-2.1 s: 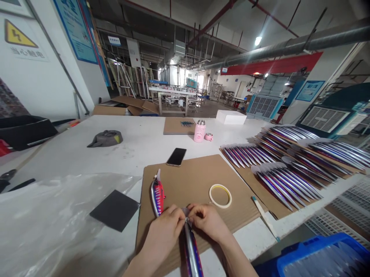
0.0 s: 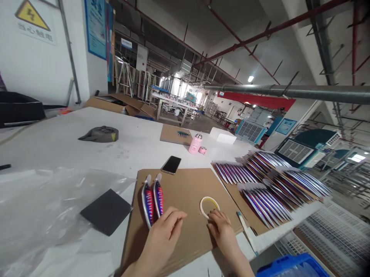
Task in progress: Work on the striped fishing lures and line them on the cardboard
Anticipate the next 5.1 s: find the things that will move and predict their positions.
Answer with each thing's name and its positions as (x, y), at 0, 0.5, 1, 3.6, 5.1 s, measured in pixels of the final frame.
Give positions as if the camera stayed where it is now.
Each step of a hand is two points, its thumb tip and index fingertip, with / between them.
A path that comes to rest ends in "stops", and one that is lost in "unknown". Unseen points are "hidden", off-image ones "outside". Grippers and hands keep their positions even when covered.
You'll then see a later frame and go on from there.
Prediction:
striped fishing lure: hidden hidden hidden (177, 230) (189, 258)
roll of masking tape: (210, 208) (190, 226) (196, 229) (214, 209) (214, 209)
left hand: (179, 220)/(185, 220) (182, 225)/(185, 231) (182, 222)/(187, 217) (185, 223)/(171, 197) (174, 231)/(184, 206)
right hand: (212, 223)/(208, 222) (191, 242)/(188, 239) (201, 229)/(193, 231) (190, 244)/(184, 228) (187, 233)/(180, 231)

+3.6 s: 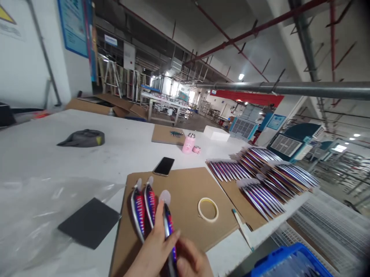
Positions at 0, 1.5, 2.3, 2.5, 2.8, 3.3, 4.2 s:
striped fishing lure: (169, 235) (183, 261) stops
left hand: (178, 227)/(163, 201) (167, 236)/(177, 208) (169, 237)/(177, 222) (171, 234)/(172, 237) (170, 234)/(171, 239) (167, 233)/(174, 232) (168, 234)/(169, 241)
right hand: (183, 249)/(177, 232) (181, 236)/(172, 235) (181, 233)/(177, 241) (181, 234)/(177, 240) (181, 235)/(178, 242) (182, 235)/(177, 242) (179, 235)/(177, 234)

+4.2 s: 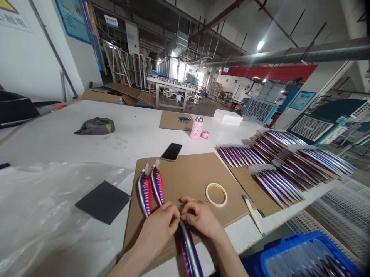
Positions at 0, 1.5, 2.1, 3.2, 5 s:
striped fishing lure: (188, 246) (191, 243) (162, 182) (164, 186) (164, 186)
roll of masking tape: (216, 194) (216, 194) (216, 194) (205, 211) (221, 196)
left hand: (174, 217)/(176, 223) (175, 213)/(180, 218) (171, 205)/(178, 205) (184, 219)/(187, 227) unknown
right hand: (185, 218)/(182, 217) (194, 263)/(192, 228) (164, 188)/(158, 182) (200, 221)/(195, 219) (265, 190)/(266, 185)

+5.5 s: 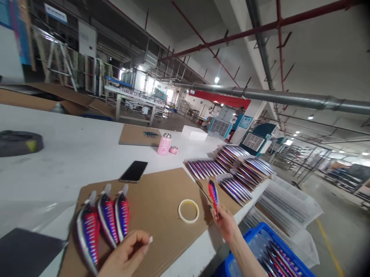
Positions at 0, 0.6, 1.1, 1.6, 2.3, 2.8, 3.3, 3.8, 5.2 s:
striped fishing lure: (213, 197) (149, 256) outside outside outside outside outside stops
left hand: (150, 243)/(148, 243) (150, 256)/(141, 217) (137, 252)/(152, 219) (140, 247)/(151, 218) (143, 245)/(151, 238) (140, 249)/(141, 251) (141, 249)/(142, 255) (137, 253)/(139, 257) (138, 254)/(139, 261)
right hand: (217, 203)/(215, 204) (163, 247)/(160, 235) (156, 248)/(141, 237) (157, 243)/(150, 250) (157, 244)/(152, 253) (155, 245)/(151, 253) (154, 249)/(147, 256) (155, 250)/(149, 258) (151, 249)/(152, 254)

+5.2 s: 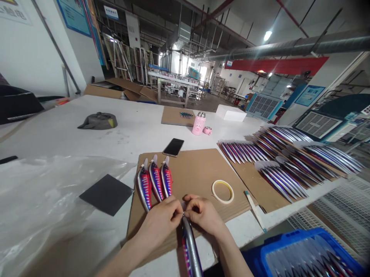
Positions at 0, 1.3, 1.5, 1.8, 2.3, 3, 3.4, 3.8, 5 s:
striped fishing lure: (190, 245) (186, 229) (182, 207) (176, 180) (172, 179) stops
roll of masking tape: (223, 192) (223, 192) (223, 192) (223, 192) (220, 190) (195, 207) (201, 207) (201, 210) (216, 190)
left hand: (177, 213)/(178, 219) (175, 214)/(180, 219) (170, 209)/(182, 205) (171, 202)/(182, 202) (174, 204)/(184, 204) (183, 212)/(183, 218) (182, 209)/(189, 206) (182, 213)/(185, 220) unknown

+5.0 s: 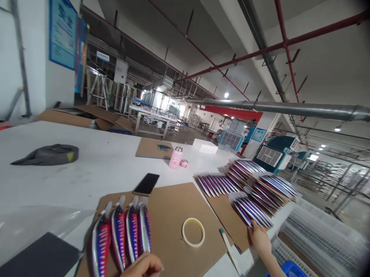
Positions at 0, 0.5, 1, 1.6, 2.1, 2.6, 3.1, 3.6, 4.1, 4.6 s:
striped fishing lure: (243, 215) (213, 233) (156, 269) outside outside outside outside outside outside outside

